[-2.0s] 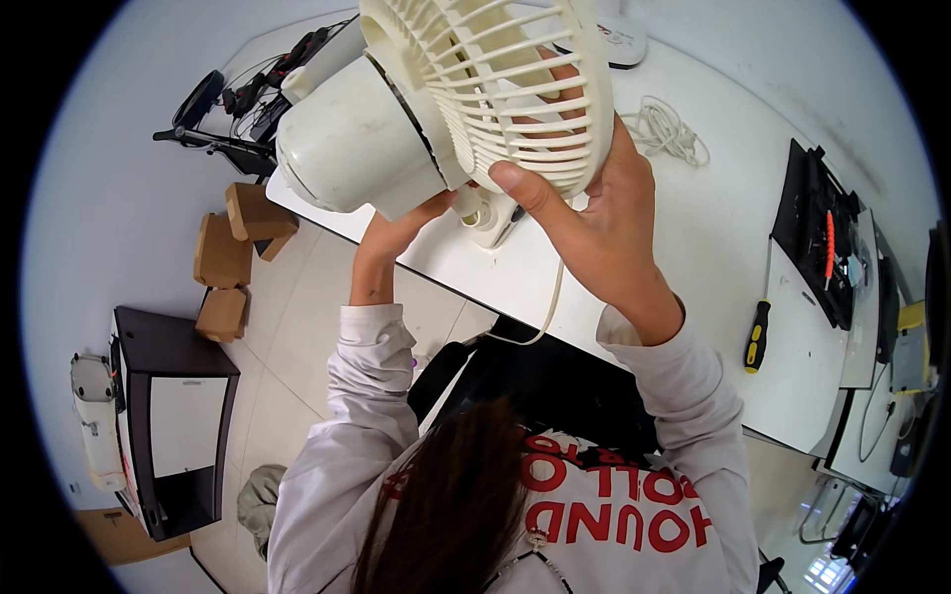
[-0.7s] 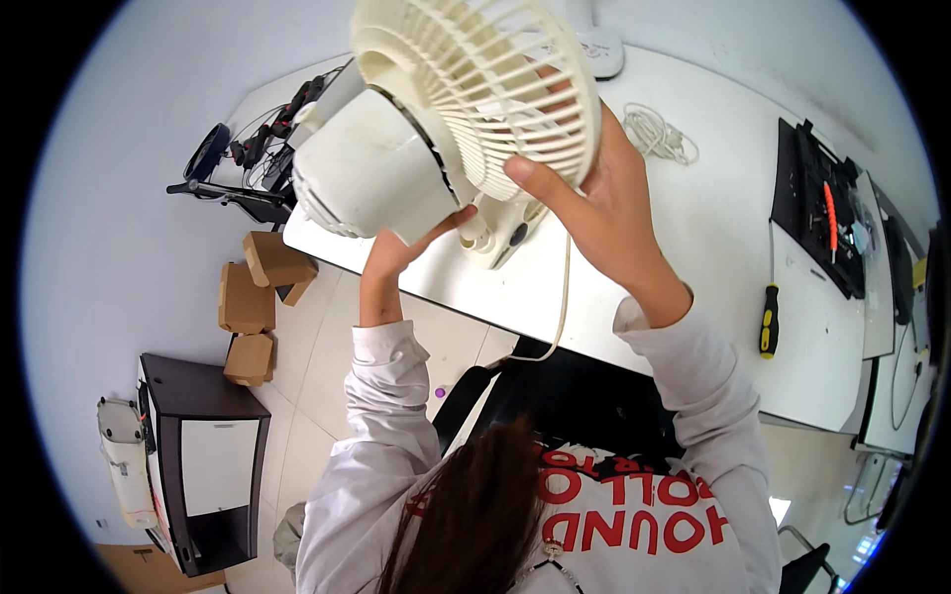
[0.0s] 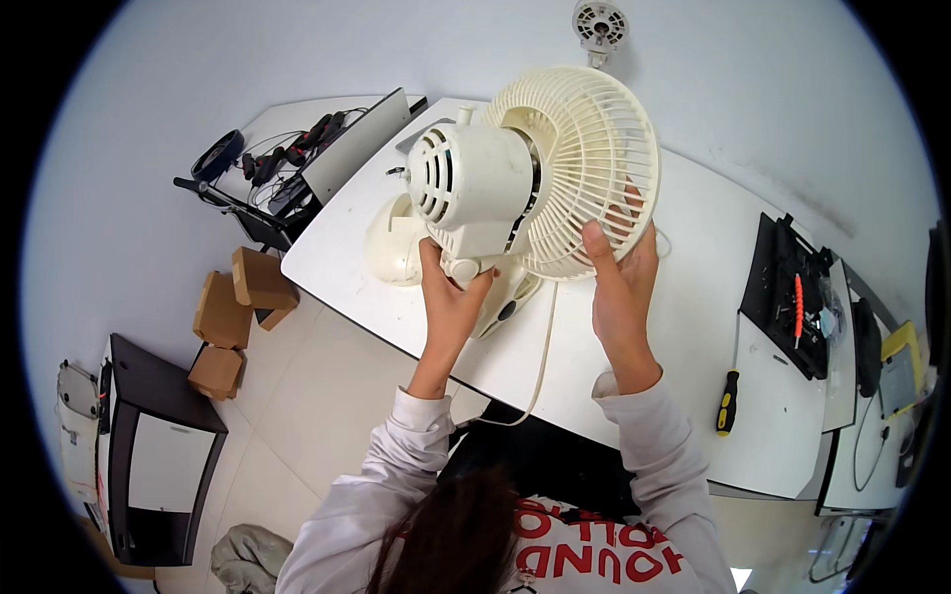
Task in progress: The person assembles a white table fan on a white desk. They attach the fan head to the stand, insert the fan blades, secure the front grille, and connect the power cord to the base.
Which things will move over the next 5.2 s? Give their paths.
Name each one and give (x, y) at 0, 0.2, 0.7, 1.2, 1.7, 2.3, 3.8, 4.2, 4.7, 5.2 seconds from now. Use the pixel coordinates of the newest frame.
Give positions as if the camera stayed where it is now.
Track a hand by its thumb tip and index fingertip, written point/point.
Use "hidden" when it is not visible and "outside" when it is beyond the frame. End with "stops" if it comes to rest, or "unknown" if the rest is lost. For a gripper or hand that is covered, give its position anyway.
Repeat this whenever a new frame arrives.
white fan head with motor and blades: (535, 178) (542, 175) (556, 172) (552, 178) (556, 173) (647, 169) (688, 238) (690, 247) (682, 245) (650, 203)
bundled white power cord: (661, 244) hidden hidden hidden hidden (579, 220) (595, 249) stops
left hand: (491, 268)/(458, 235) (493, 273)/(449, 212) (507, 249)/(451, 178) (519, 257)/(464, 191) (521, 253)/(451, 196) (606, 243)/(588, 183) (659, 302)/(642, 268) (660, 319)/(651, 285) (657, 314)/(649, 282) (636, 284)/(619, 241)
right hand: (594, 219)/(610, 183) (604, 218)/(620, 183) (618, 229)/(635, 190) (606, 256)/(641, 206) (614, 245)/(646, 200) (713, 223)/(690, 191) (712, 309)/(736, 271) (698, 317)/(743, 279) (691, 312)/(732, 273) (620, 348)/(635, 291)

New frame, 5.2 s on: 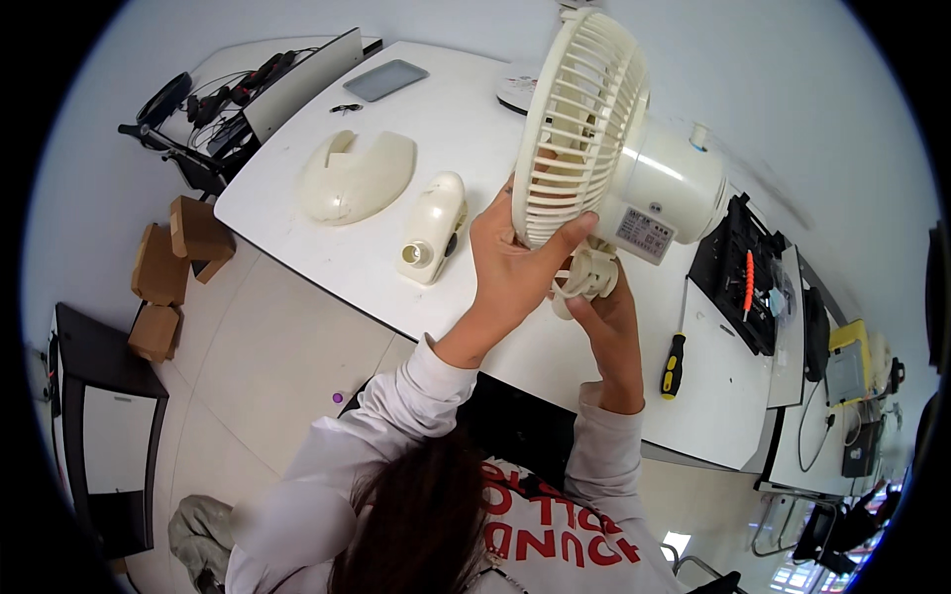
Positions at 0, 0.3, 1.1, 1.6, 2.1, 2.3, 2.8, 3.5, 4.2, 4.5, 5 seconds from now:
white fan head with motor and blades: (612, 148) (561, 121) (360, 120) (374, 89) (376, 75) (380, 65) (447, 37) (567, 24) (555, 28) (523, 16) (393, 44)
bundled white power cord: (546, 192) (546, 192) (546, 192) (546, 192) (546, 192) (546, 192) (546, 192) (520, 235) (500, 236) (500, 236) (534, 228)
left hand: (591, 228)/(575, 181) (533, 176)/(519, 144) (332, 176)/(307, 145) (350, 142)/(332, 106) (347, 122)/(336, 94) (349, 104)/(341, 75) (461, 205)/(439, 160) (521, 279)/(524, 264) (550, 107)/(558, 114) (525, 100)/(522, 88) (410, 106)/(416, 103)
right hand: (568, 296)/(585, 240) (525, 279)/(540, 224) (428, 226)/(428, 172) (436, 191)/(446, 136) (442, 156)/(452, 128) (441, 129)/(459, 116) (499, 112)/(509, 100) (556, 105)/(586, 83) (521, 155)/(542, 106) (508, 195)/(559, 112) (571, 170)/(568, 157)

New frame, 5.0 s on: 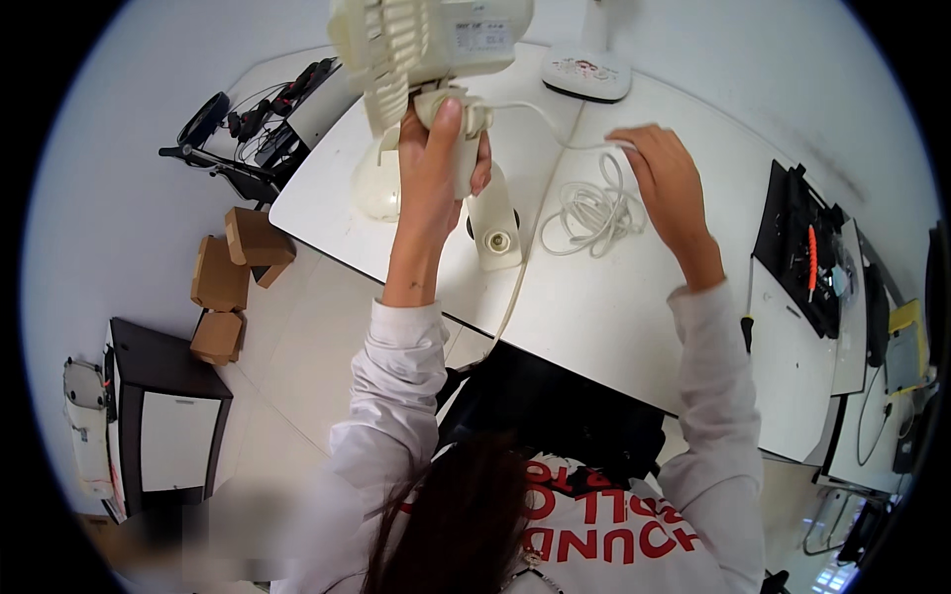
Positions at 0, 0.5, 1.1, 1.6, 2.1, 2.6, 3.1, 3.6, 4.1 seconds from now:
white fan head with motor and blades: (423, 37) (352, 126) (340, 151) (326, 143) (365, 61) (613, 86) (602, 82) (551, 115) (567, 107)
white clamp stand with black knob: (495, 220) (495, 220) (495, 220) (498, 224) (551, 219) (686, 248) (683, 237) (684, 235) (677, 230)
bundled white power cord: (594, 211) (569, 134) (697, 186) stops
left hand: (452, 96)/(459, 93) (433, 195)/(437, 170) (417, 198)/(442, 180) (416, 189)/(424, 171) (507, 135)/(515, 132) (684, 173)/(688, 175) (675, 178)/(674, 162) (658, 178)/(648, 159) (660, 191)/(649, 165)
right hand: (626, 148)/(621, 135) (556, 43)/(562, 31) (555, 182)/(538, 127) (477, 206)/(473, 174) (570, 205)/(561, 201) (716, 244)/(695, 240) (710, 233)/(692, 230) (708, 233)/(684, 234) (702, 227)/(677, 231)

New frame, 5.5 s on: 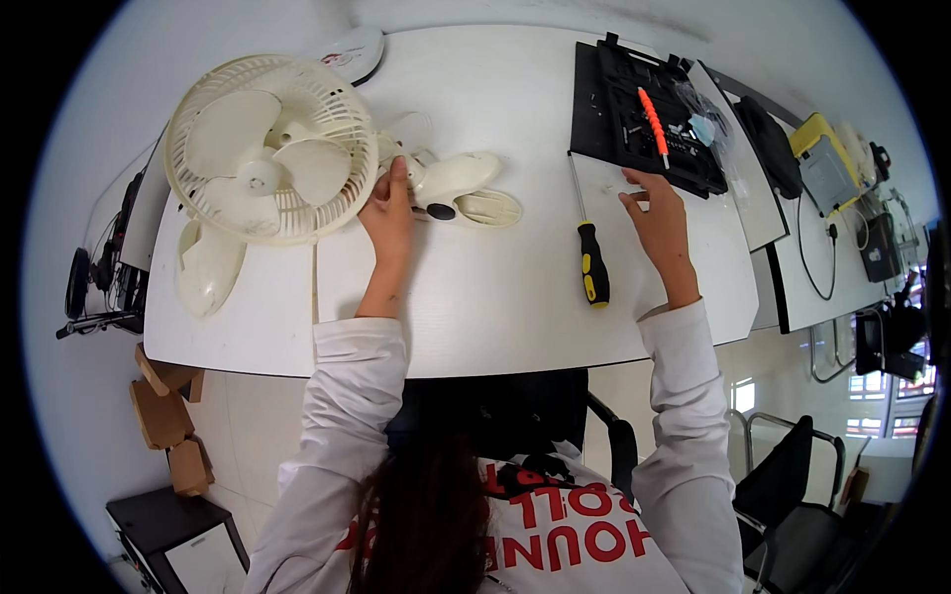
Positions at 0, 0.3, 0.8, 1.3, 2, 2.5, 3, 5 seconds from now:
white fan head with motor and blades: (272, 151) (279, 153) (288, 153) (304, 158) (310, 158) (310, 159) (313, 158) (336, 153)
small metal screw: hidden (607, 186) (451, 199) (427, 176) (430, 174) (432, 175) hidden hidden
left hand: (402, 162)/(382, 152) (402, 164)/(387, 151) (408, 164)/(387, 153) (416, 166)/(413, 165) (423, 168)/(414, 165) (422, 172)/(417, 169) (425, 177)/(424, 170) (436, 181)/(429, 168)
right hand: (624, 193)/(625, 172) (614, 192)/(612, 178) (460, 200)/(456, 185) (437, 183)/(436, 169) (437, 179)/(438, 167) (440, 181)/(443, 169) (439, 178)/(443, 161) (448, 174)/(444, 156)

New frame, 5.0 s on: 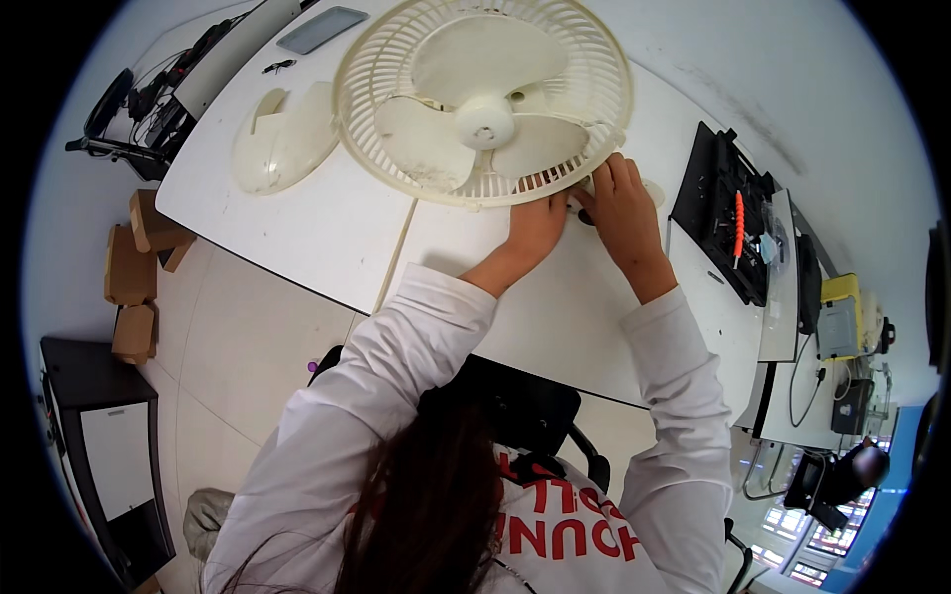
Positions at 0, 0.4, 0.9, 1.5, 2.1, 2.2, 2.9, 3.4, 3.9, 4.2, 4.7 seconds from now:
white clamp stand with black knob: (624, 198) (624, 198) (624, 198) (624, 198) (624, 198) (624, 198) (624, 198) (624, 198) (624, 198) (636, 217) (620, 216)
left hand: (562, 182)/(561, 168) (561, 181)/(562, 166) (565, 176)/(562, 161) (564, 183)/(564, 167) (564, 178)/(567, 167) (561, 179)/(565, 165) (566, 187)/(566, 173) (562, 185)/(566, 172) (571, 186)/(572, 175) (572, 188)/(573, 178) (580, 172)/(575, 165)
right hand: (583, 184)/(590, 168) (584, 184)/(594, 179) (583, 182)/(592, 181) (591, 188)/(589, 177) (583, 178)/(589, 166) (580, 179)/(591, 175) (588, 190)/(596, 186) (585, 188)/(597, 183) (590, 190)/(593, 183) (600, 182)/(611, 172) (608, 198)/(609, 194)

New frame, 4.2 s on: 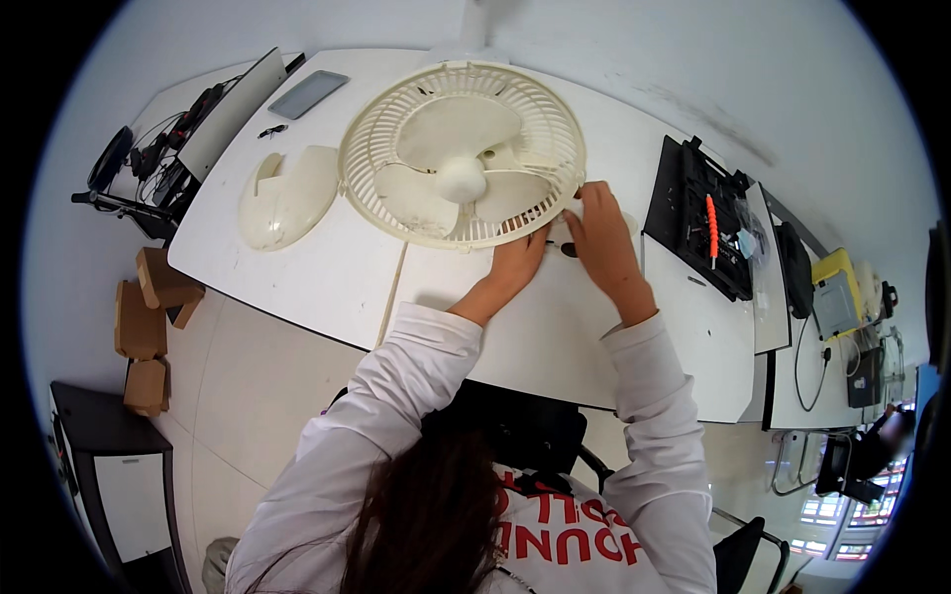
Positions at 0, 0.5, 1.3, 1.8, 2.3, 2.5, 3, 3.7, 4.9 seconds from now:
white fan head with motor and blades: (462, 157) (458, 144) (509, 120) (490, 128) (480, 133) (484, 131) (493, 123) (495, 140) (539, 128)
white clamp stand with black knob: (582, 233) (582, 237) (575, 275) (565, 275) (564, 276) (562, 276) (563, 273) (570, 278) (580, 294)
left hand: (545, 221)/(546, 211) (549, 205)/(546, 199) (564, 222)/(555, 193) (444, 206)/(441, 187) (452, 202)/(441, 185) (450, 202)/(454, 179) (464, 201)/(470, 178) (382, 217)/(396, 200) (547, 272)/(535, 244)
right hand: (568, 211)/(576, 200) (580, 225)/(580, 221) (557, 282)/(586, 255) (555, 281)/(579, 255) (552, 284)/(580, 260) (550, 284)/(580, 262) (551, 282)/(581, 264) (558, 288)/(580, 257) (571, 306)/(579, 264)

